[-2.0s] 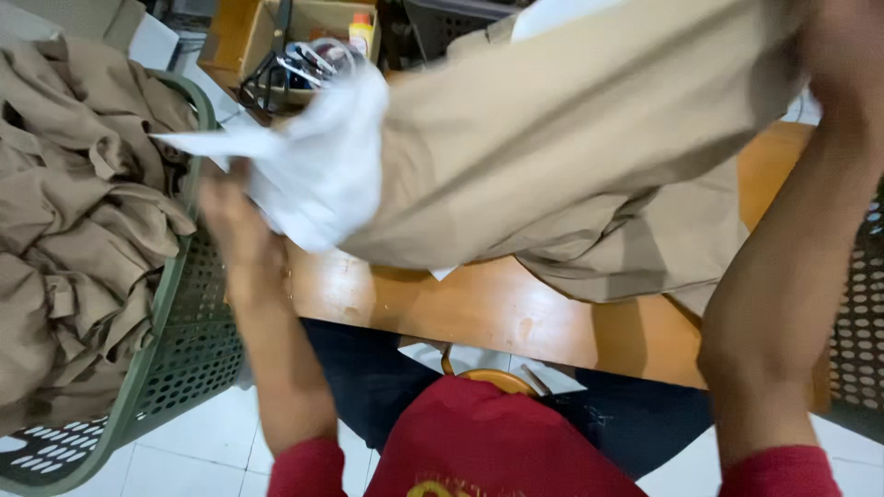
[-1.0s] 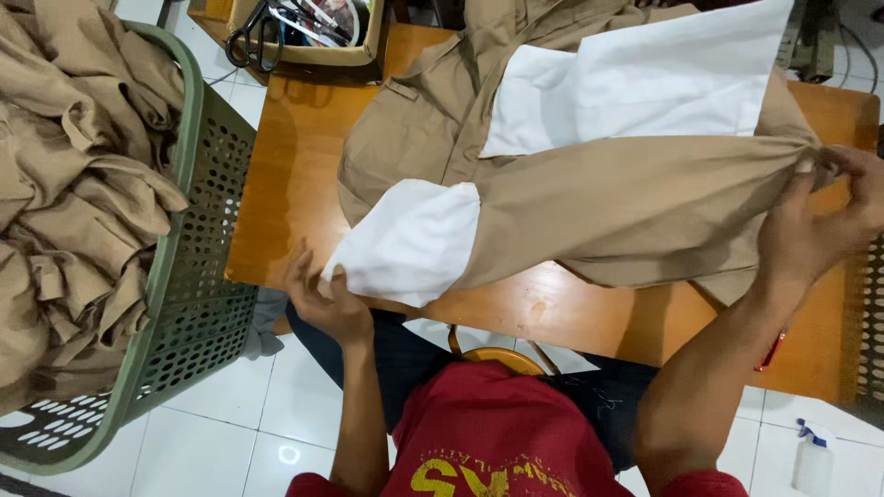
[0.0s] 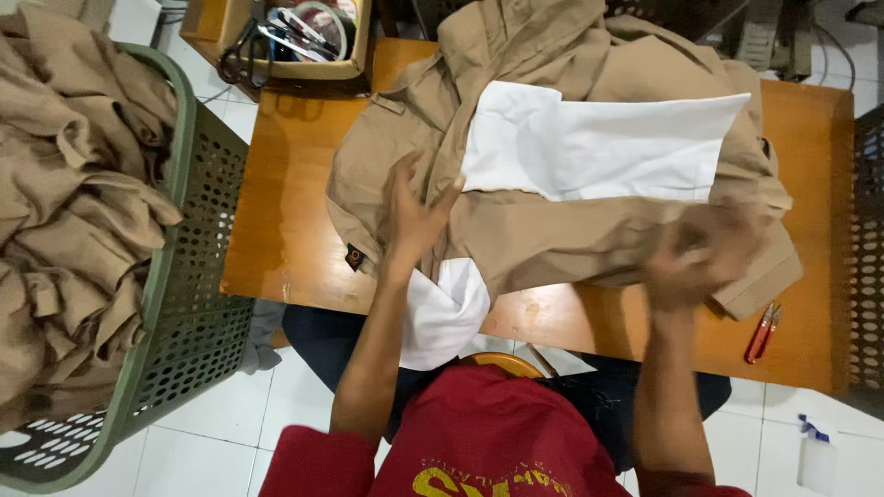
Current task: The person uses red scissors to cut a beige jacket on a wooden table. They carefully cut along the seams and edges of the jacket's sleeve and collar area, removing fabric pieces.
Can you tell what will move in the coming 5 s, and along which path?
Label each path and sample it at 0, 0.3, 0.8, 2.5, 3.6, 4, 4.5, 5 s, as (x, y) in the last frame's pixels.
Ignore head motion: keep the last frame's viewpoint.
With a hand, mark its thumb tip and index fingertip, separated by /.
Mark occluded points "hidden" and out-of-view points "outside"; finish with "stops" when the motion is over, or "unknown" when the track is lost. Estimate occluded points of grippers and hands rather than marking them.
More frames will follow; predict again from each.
beige garment with white pocket linings: (552, 166) (557, 162) (545, 192) (542, 171) (552, 177) (552, 178) (555, 183) (564, 187)
left hand: (459, 182)/(423, 156) (426, 152)/(428, 153) (399, 279)/(404, 279) (238, 140)/(235, 165) (576, 257)/(581, 245) (577, 264)/(576, 261) (604, 305)/(614, 270) (598, 290)/(602, 283)
right hand: (677, 208)/(717, 207) (775, 185)/(778, 189) (739, 248)/(740, 238) unknown

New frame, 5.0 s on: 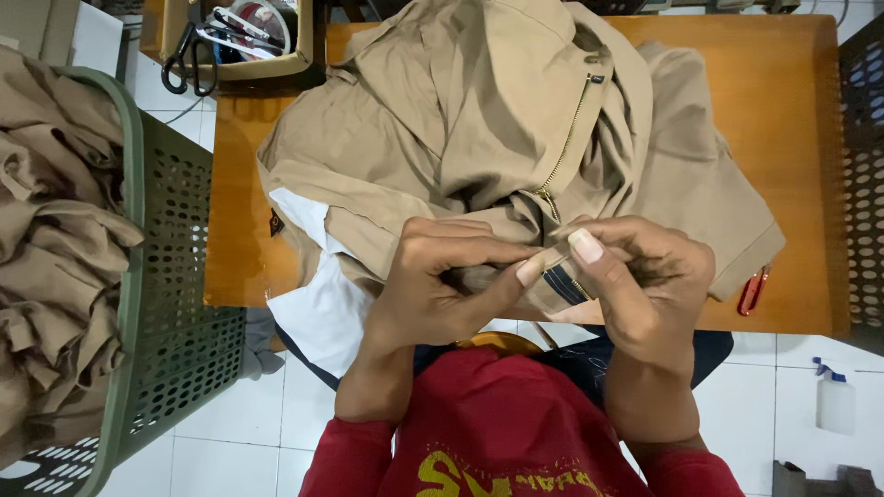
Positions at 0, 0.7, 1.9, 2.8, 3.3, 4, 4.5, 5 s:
beige garment with white pocket linings: (497, 159) (494, 157) (422, 156) (462, 158) stops
red thread snips: (753, 291) (753, 291) (762, 282) (642, 328) (613, 324) (610, 325) (607, 323) (600, 313)
left hand: (540, 264)/(544, 256) (554, 248)/(539, 257) (510, 238)/(498, 294) (551, 262)/(556, 281) (561, 267)/(558, 276) (563, 270)/(572, 280) (559, 267)/(566, 280) (552, 258)/(553, 276)
right hand: (579, 236)/(566, 237) (661, 205)/(660, 166) (757, 290)/(756, 317) (636, 337)/(650, 277) (604, 333)/(631, 308) (608, 329)/(620, 318) (605, 328)/(620, 317) (597, 321)/(610, 308)

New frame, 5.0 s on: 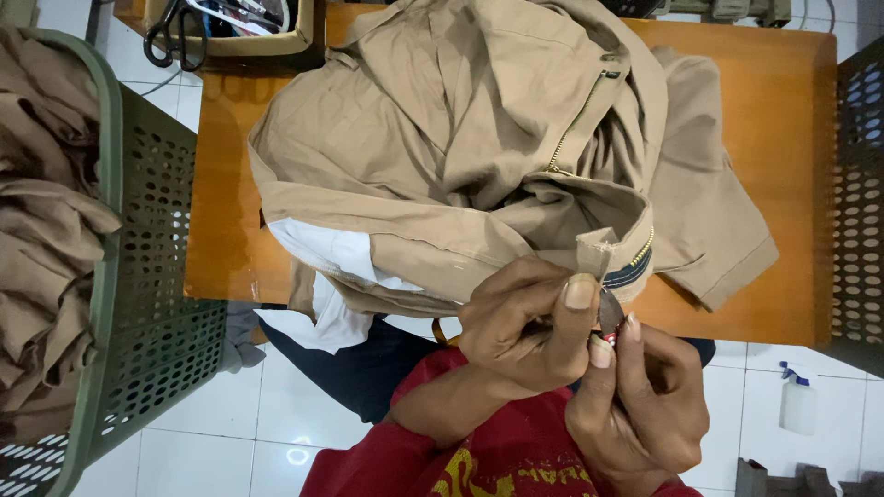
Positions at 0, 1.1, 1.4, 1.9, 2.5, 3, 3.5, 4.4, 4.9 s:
red thread snips: (609, 327) (607, 322) (607, 322) (610, 319) (754, 319) (705, 242) (710, 246) (666, 331) (651, 324)
left hand: (580, 276)/(578, 295) (577, 272)/(572, 302) (576, 268)/(575, 297) (575, 266)/(574, 295) (580, 275)/(573, 295) (588, 239)/(563, 294) (573, 284)/(559, 271) (586, 294)/(577, 289) (585, 303)/(574, 302)
right hand: (610, 337)/(625, 325) (606, 329)/(625, 320) (605, 326)/(624, 321) (605, 326)/(618, 327) (690, 313)/(683, 294) (637, 244)/(661, 197) (620, 230)/(658, 186) (671, 347)/(649, 308) (643, 321)/(646, 301)

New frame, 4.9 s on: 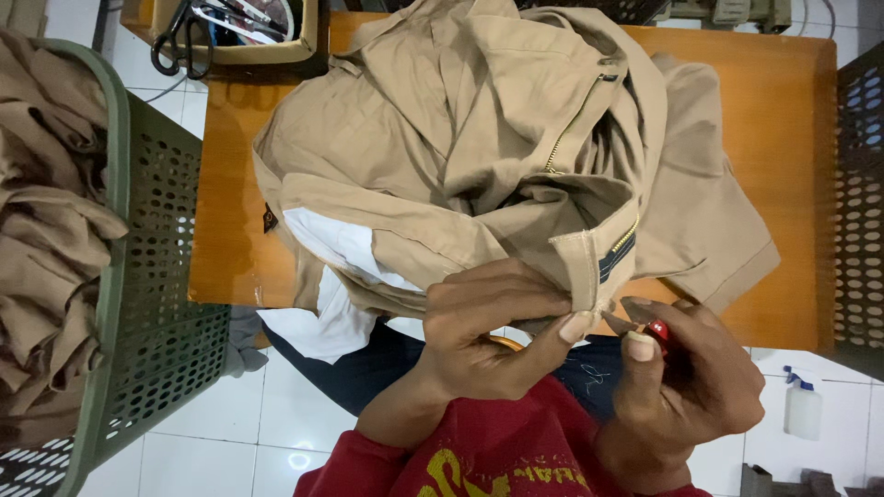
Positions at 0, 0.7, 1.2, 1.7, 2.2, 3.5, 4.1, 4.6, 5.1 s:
red thread snips: (652, 330) (639, 320) (635, 319) (638, 317) (628, 314) (623, 324) (622, 324) (622, 326) (634, 332)
right hand: (643, 327)/(647, 308) (638, 326)/(625, 301) (633, 334)/(629, 298) (635, 330)/(632, 298) (631, 331)/(648, 295) (637, 336)/(635, 310) (636, 334)/(634, 309) (637, 337)/(632, 311) (647, 344)/(646, 315)

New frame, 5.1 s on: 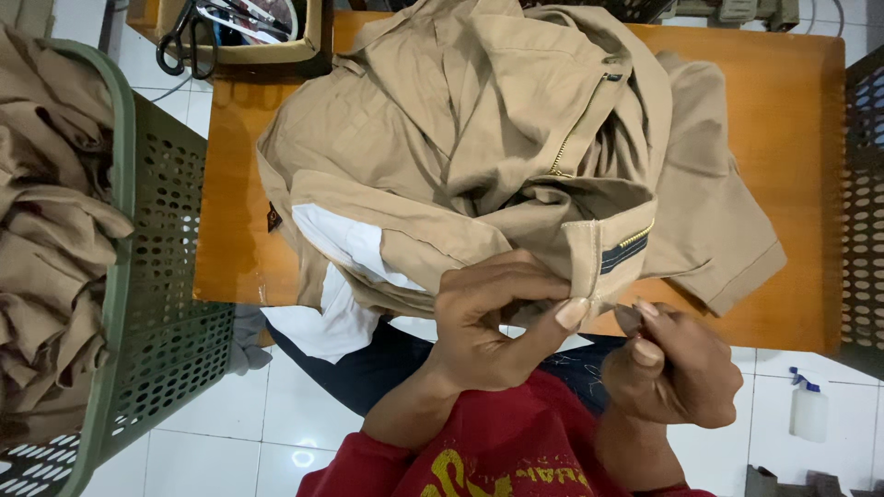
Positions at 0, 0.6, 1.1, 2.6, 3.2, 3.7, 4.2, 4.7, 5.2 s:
red thread snips: (637, 330) (620, 320) (619, 320) (681, 406) (676, 340) (672, 279) (728, 246) (801, 202) (793, 192)
left hand: (581, 303)/(576, 297) (580, 297)/(575, 292) (582, 301)/(575, 294) (555, 279)/(557, 278) (576, 288)/(572, 281) (556, 276)/(557, 268) (481, 247)/(480, 215) (433, 227)/(453, 207) (479, 263)/(461, 220)
right hand: (650, 342)/(649, 314) (629, 329)/(632, 306) (630, 331)/(632, 307) (627, 397)/(619, 400) (618, 318)/(651, 290) (608, 247)/(631, 197) (668, 201)/(684, 267) (642, 239)/(744, 222) (631, 175)/(740, 236)

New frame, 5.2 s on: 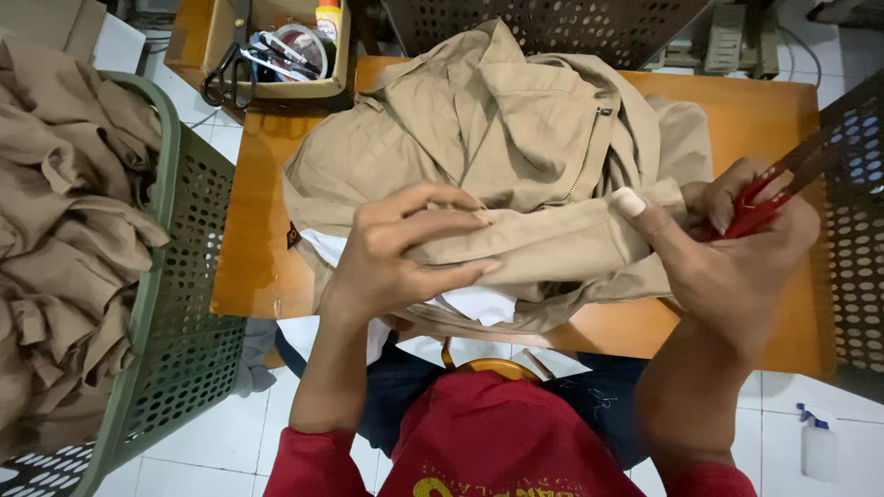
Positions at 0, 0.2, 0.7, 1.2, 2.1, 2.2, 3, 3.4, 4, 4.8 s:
beige garment with white pocket linings: (503, 186) (505, 186) (506, 186) (505, 185) (507, 183) (507, 184) (501, 187) (500, 187) (492, 189) (484, 187)
red thread snips: (764, 197) (769, 203) (750, 199) (739, 200) (643, 252) (633, 258) (715, 224) (712, 253) (652, 239) (618, 246)
left hand: (494, 260)/(480, 221) (496, 247)/(493, 234) (495, 241)/(490, 246) (510, 259)/(501, 253) (490, 255)/(485, 235) (487, 256)/(483, 237) (477, 264)/(477, 270) (483, 262)/(486, 261) (501, 251)/(512, 212) (477, 251)/(479, 248)
right hand: (627, 187)/(723, 237) (641, 182)/(724, 237) (602, 240)/(712, 245) (587, 219)/(698, 245) (587, 253)/(657, 257) (568, 266)/(620, 259) (591, 261)/(682, 259) (595, 252)/(685, 273) (561, 254)/(637, 271) (547, 266)/(616, 267)

